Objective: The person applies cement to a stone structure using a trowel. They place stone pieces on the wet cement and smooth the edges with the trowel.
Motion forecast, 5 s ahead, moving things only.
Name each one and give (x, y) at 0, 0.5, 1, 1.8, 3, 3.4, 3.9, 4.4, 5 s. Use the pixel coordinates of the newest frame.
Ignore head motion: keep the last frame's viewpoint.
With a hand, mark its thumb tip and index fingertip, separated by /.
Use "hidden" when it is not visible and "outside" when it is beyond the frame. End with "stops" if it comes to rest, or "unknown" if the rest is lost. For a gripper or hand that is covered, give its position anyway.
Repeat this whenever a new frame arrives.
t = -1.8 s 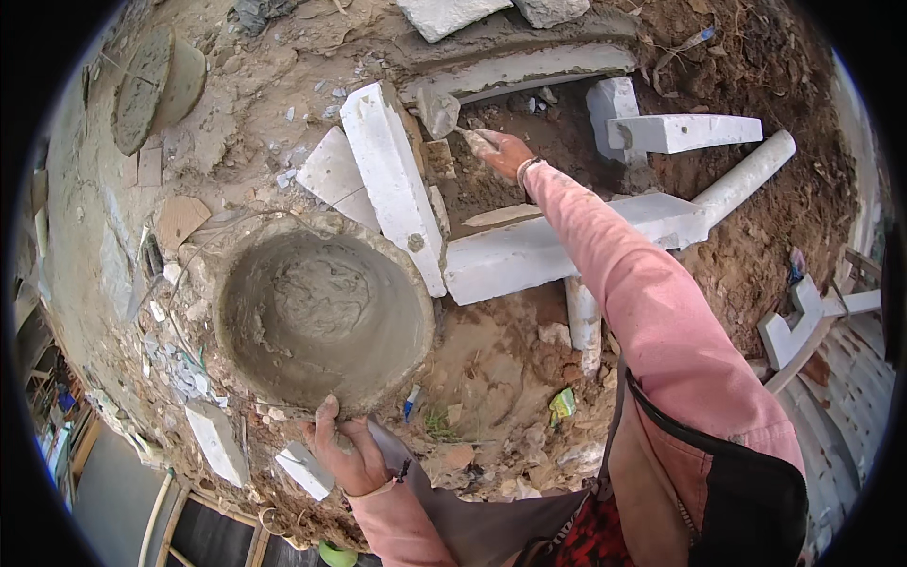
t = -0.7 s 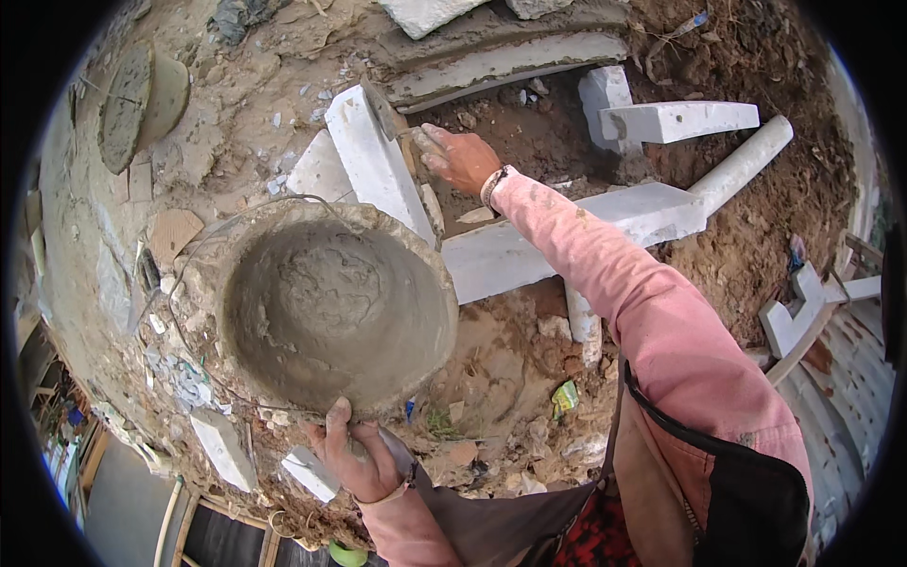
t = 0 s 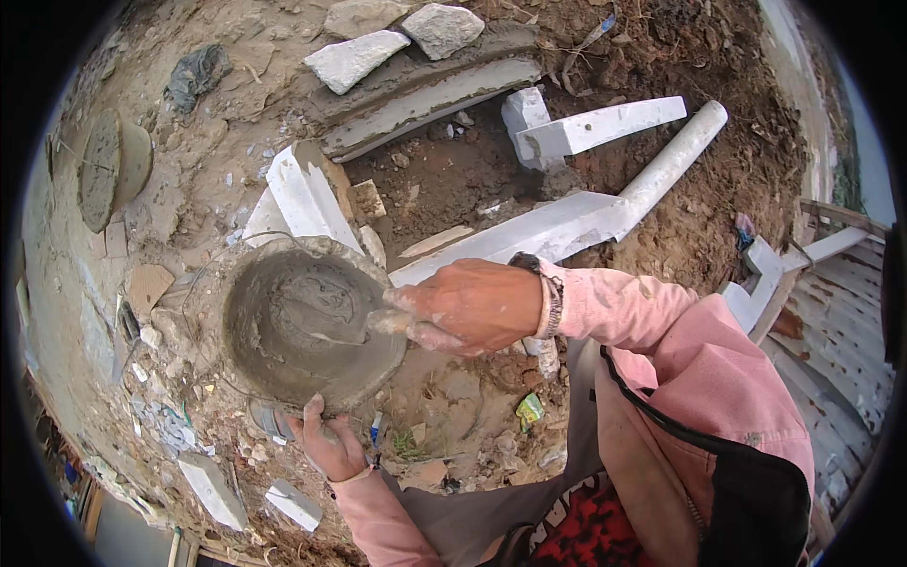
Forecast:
cement bucket with wire handle: (312, 323) (306, 339) (322, 380) (335, 376) (309, 386) (313, 366) (236, 329) (256, 302) (241, 288)
wooden-handled trowel: (354, 320) (350, 363) (365, 370) (379, 369) (362, 385) (358, 361) (258, 306) (266, 280) (232, 295)
long white stone block: (602, 128) (602, 128) (597, 129) (453, 88) (420, 82) (424, 83) (434, 84) stops
left hand: (317, 402)/(300, 395) (334, 411)/(318, 391) (352, 434)/(331, 421) (353, 448)/(326, 433) (325, 467)/(307, 450) (326, 445)/(304, 430) (274, 379)/(260, 377) (280, 327)/(278, 327) (262, 336)/(263, 327)
right hand: (433, 332)/(402, 294) (650, 146)/(638, 100) (642, 126)/(627, 102) (508, 84)/(473, 53) (457, 80)/(425, 49) (447, 85)/(412, 48) (485, 252)/(475, 243) (415, 262)/(405, 239) (247, 281)/(251, 256)

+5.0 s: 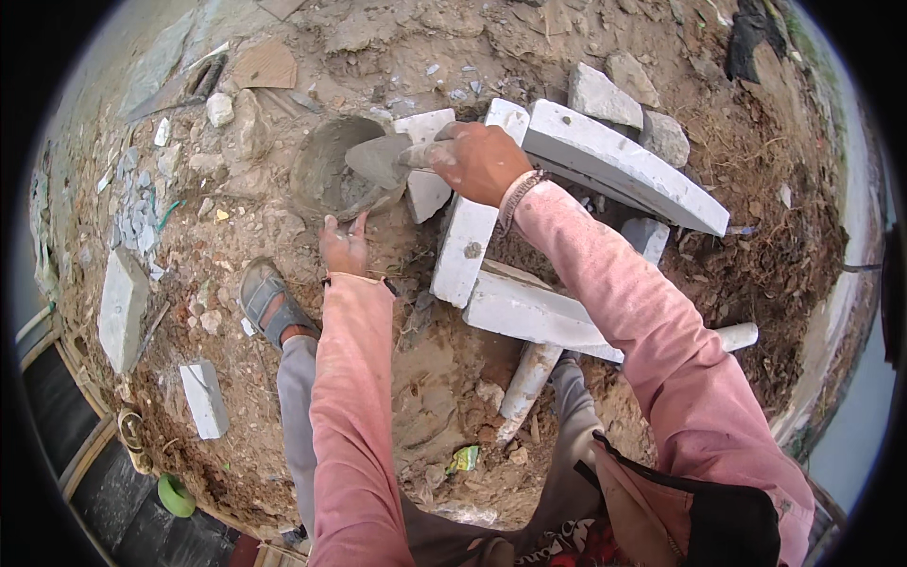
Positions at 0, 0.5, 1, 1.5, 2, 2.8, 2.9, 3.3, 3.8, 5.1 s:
wooden-handled trowel: (397, 159) (689, 272) (813, 245) (781, 222) (780, 282) (747, 207) (739, 207) (741, 197) (741, 197) (621, 207)
left hand: (325, 217)/(329, 209) (507, 184)/(491, 163) (639, 152)/(628, 139) (637, 156)/(627, 145) (638, 155)/(628, 144) (646, 161)/(634, 152) (647, 161)/(635, 151) (497, 74)/(476, 77) (488, 104)/(465, 122) (577, 138)/(577, 109)
right hand: (438, 166)/(452, 150) (678, 311)/(668, 298) (800, 222)/(803, 223) (744, 184)/(747, 187) (770, 260)/(770, 264) (720, 190)/(723, 191) (702, 185)/(706, 186) (700, 178)/(704, 180) (704, 181)/(707, 182) (625, 226)/(631, 215)

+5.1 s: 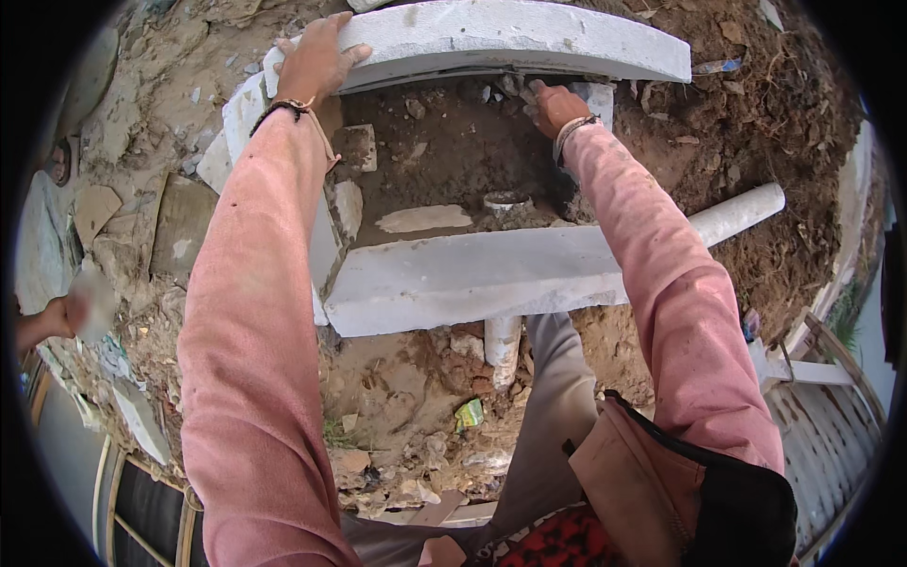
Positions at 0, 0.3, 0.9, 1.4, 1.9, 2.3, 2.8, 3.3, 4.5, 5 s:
cement bucket with wire handle: (180, 227) (180, 227) (180, 227) (180, 227) (180, 227) (180, 227) (100, 368) (143, 289) (535, 216) (491, 224)
wooden-handled trowel: (517, 85) (481, 102) (496, 87) (696, 216) (384, 244) (288, 283) (285, 259) (276, 342) (830, 431) hidden
left hand: (365, 47)/(348, 14) (370, 44)/(349, 10) (357, 46)/(341, 13) (364, 49)/(339, 13) (204, 321)/(203, 308) (108, 434)/(112, 421) (92, 439)/(110, 448) (102, 392)/(107, 384) outside outside
right hand: (533, 109)/(539, 90) (512, 136)/(516, 120) (513, 112)/(516, 106) (691, 272)/(695, 262) (461, 332)/(458, 274) (373, 366)/(364, 302) (362, 348)/(363, 299) (332, 440)/(358, 384) (779, 480)/(787, 448) unknown

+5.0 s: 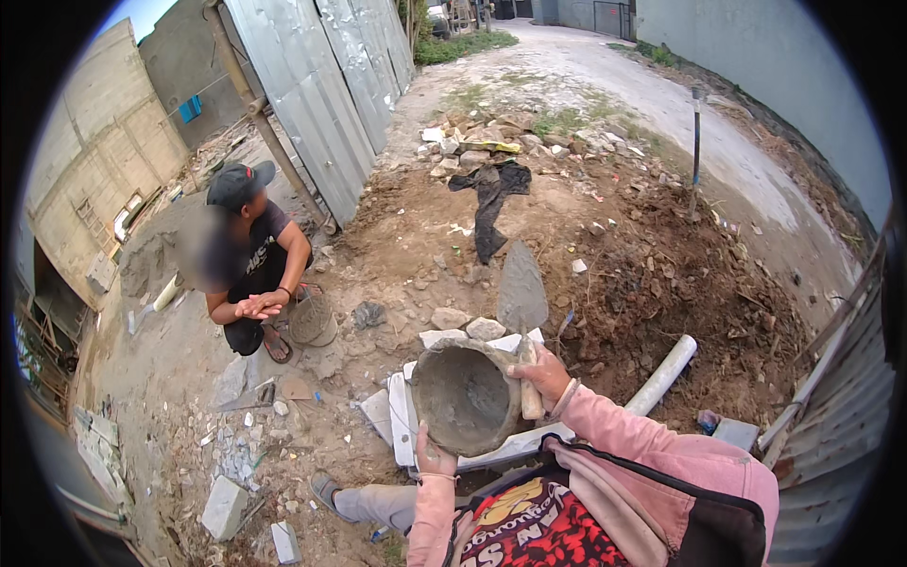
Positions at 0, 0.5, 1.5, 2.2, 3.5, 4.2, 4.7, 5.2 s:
cement bucket with wire handle: (466, 397) (448, 392) (463, 389) (462, 383) (426, 388) (406, 380) (412, 375) (416, 382)
wooden-handled trowel: (524, 315) (531, 323) (495, 383) (463, 363) (462, 412) (444, 408) (426, 402) (429, 378)
left hand: (422, 425)/(434, 411) (412, 412)/(399, 390) (426, 381)/(418, 370) (427, 377)/(416, 367) (403, 393)/(386, 383) (362, 397)/(359, 385) (362, 403)/(361, 390) (378, 405)/(366, 390)
right hand: (511, 370)/(513, 347) (566, 372)/(564, 339) (548, 395)/(515, 386) (516, 379)/(484, 369) (514, 423)/(479, 409) (504, 424)/(470, 406) (477, 433)/(449, 408) (478, 416)/(453, 390)

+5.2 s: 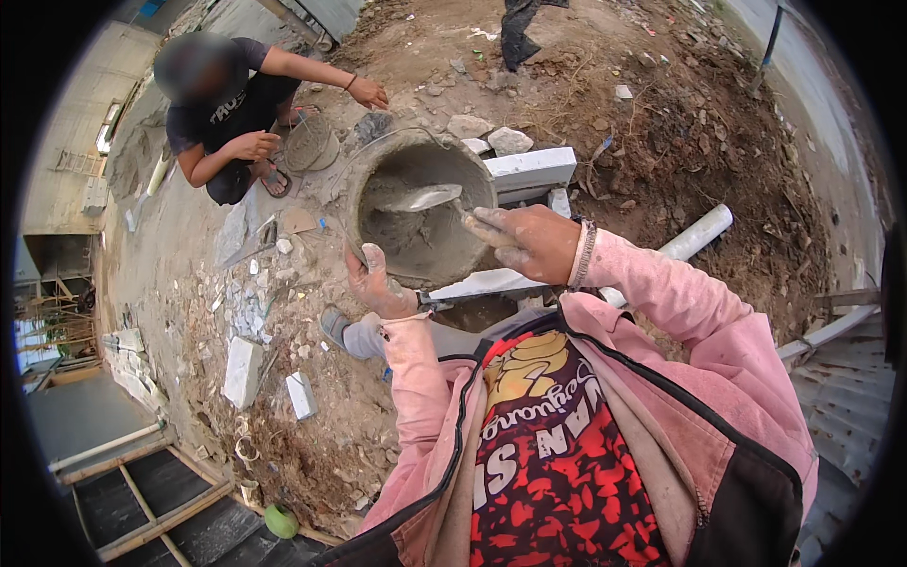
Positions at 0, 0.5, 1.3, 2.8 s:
cement bucket with wire handle: (422, 207) (426, 207) (435, 218) (399, 207)
wooden-handled trowel: (439, 201) (446, 180) (470, 233) (521, 221)
left hand: (372, 243)/(357, 223) (375, 227)/(366, 210) (397, 237)/(374, 223) (335, 244)/(337, 228)
right hand: (504, 255)/(472, 218) (525, 228)/(482, 201) (533, 281)/(505, 243) (585, 276)/(570, 252)

